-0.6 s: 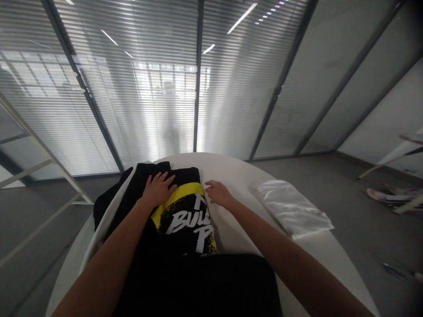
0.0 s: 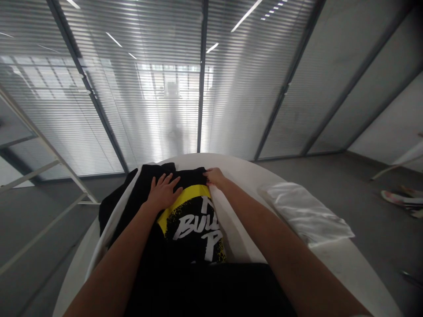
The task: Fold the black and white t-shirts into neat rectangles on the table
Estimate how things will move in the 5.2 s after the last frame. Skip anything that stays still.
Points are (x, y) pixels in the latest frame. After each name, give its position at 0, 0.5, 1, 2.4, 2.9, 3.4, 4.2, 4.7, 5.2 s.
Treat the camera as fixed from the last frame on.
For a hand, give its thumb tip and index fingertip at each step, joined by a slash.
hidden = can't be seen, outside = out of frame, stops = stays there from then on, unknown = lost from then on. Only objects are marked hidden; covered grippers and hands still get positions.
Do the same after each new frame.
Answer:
black t-shirt with yellow and white print: (200, 251) (201, 251) (200, 251) (211, 253) (227, 241) (232, 247) (238, 240) (243, 246) (249, 249)
left hand: (182, 188)/(180, 177) (182, 187)/(180, 176) (182, 187)/(178, 175) (182, 193)/(181, 181) (211, 179)/(205, 175) (209, 208)/(205, 196) (206, 219)/(208, 208) (212, 242)/(212, 222) (239, 280)/(231, 241)

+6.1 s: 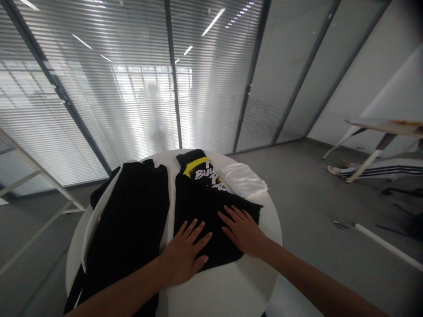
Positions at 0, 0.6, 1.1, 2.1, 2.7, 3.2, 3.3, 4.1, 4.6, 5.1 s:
black t-shirt with yellow and white print: (208, 214) (208, 217) (205, 217) (203, 214) (204, 212) (202, 211) (203, 211) (201, 216) stops
left hand: (205, 258)/(214, 234) (195, 235)/(200, 218) (191, 232)/(195, 218) (189, 196)/(191, 195) (185, 178)/(187, 176) (177, 179)/(180, 175) (178, 179)/(180, 174) (189, 188)/(188, 185) (190, 193)/(191, 185) (184, 187)/(184, 178)
right hand: (226, 227)/(219, 214) (239, 208)/(238, 199) (222, 219)/(217, 217) (194, 246)/(189, 239) (191, 264)/(180, 264) (196, 255)/(188, 248) (205, 251)/(198, 238) (223, 268)/(212, 263) (205, 220)/(200, 206) (215, 200)/(215, 193)

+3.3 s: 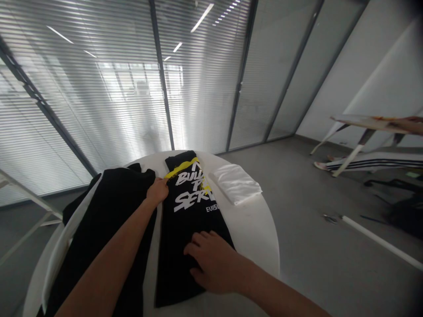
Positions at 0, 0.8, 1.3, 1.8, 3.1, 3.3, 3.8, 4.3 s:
black t-shirt with yellow and white print: (193, 220) (190, 228) (191, 227) (190, 226) (195, 242) (195, 240) (191, 236) (191, 235)
left hand: (166, 184)/(169, 179) (178, 195)/(178, 191) (179, 200)/(180, 191) (173, 193)/(173, 183) (173, 192)/(173, 187) (170, 189)/(167, 181) (168, 180)/(168, 177) (172, 179)/(169, 177)
right hand: (194, 273)/(187, 257) (215, 296)/(202, 288) (195, 231)/(190, 215) (206, 206)/(206, 198) (201, 188)/(203, 189) (198, 177)/(202, 183) (199, 170)/(199, 173) (196, 171)/(197, 164)

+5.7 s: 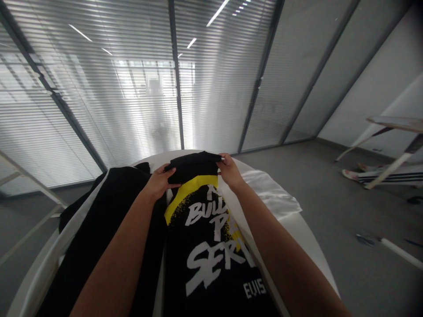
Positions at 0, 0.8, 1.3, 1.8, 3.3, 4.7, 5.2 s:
black t-shirt with yellow and white print: (207, 251) (202, 237) (201, 238) (200, 241) (200, 244) stops
left hand: (178, 169)/(176, 165) (173, 164)/(173, 160) (172, 173)/(170, 172) (168, 185)/(174, 184) (195, 189)/(191, 179) (188, 188)/(183, 176) (176, 184)/(179, 174)
right hand: (215, 160)/(216, 158) (218, 163)/(220, 160) (221, 168)/(220, 165) (215, 176)/(215, 177) unknown

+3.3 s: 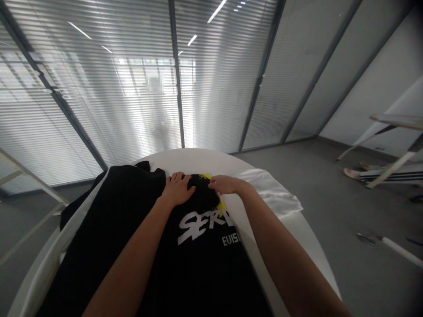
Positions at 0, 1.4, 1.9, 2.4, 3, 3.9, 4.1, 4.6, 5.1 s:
black t-shirt with yellow and white print: (200, 242) (201, 243) (201, 243) (201, 243) (200, 243) (199, 236) (199, 236) (200, 230) (202, 232)
left hand: (195, 188)/(191, 178) (189, 187)/(183, 175) (176, 183)/(180, 173) (172, 183)/(182, 171) (171, 186)/(176, 178) unknown

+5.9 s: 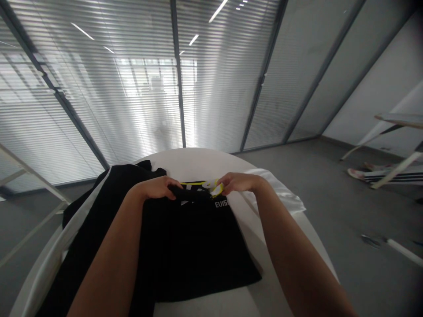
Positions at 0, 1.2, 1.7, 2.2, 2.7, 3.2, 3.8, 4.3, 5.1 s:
black t-shirt with yellow and white print: (204, 238) (204, 239) (204, 239) (204, 237) (201, 216) (202, 217) (204, 230) (201, 219) (198, 194)
left hand: (173, 198)/(184, 194) (194, 184)/(188, 183) (198, 188)/(193, 178) (186, 189)/(183, 186) (185, 174)/(183, 174) (184, 191)/(182, 194) (190, 209)/(190, 199) (190, 201)/(187, 199) (194, 183)/(187, 175)

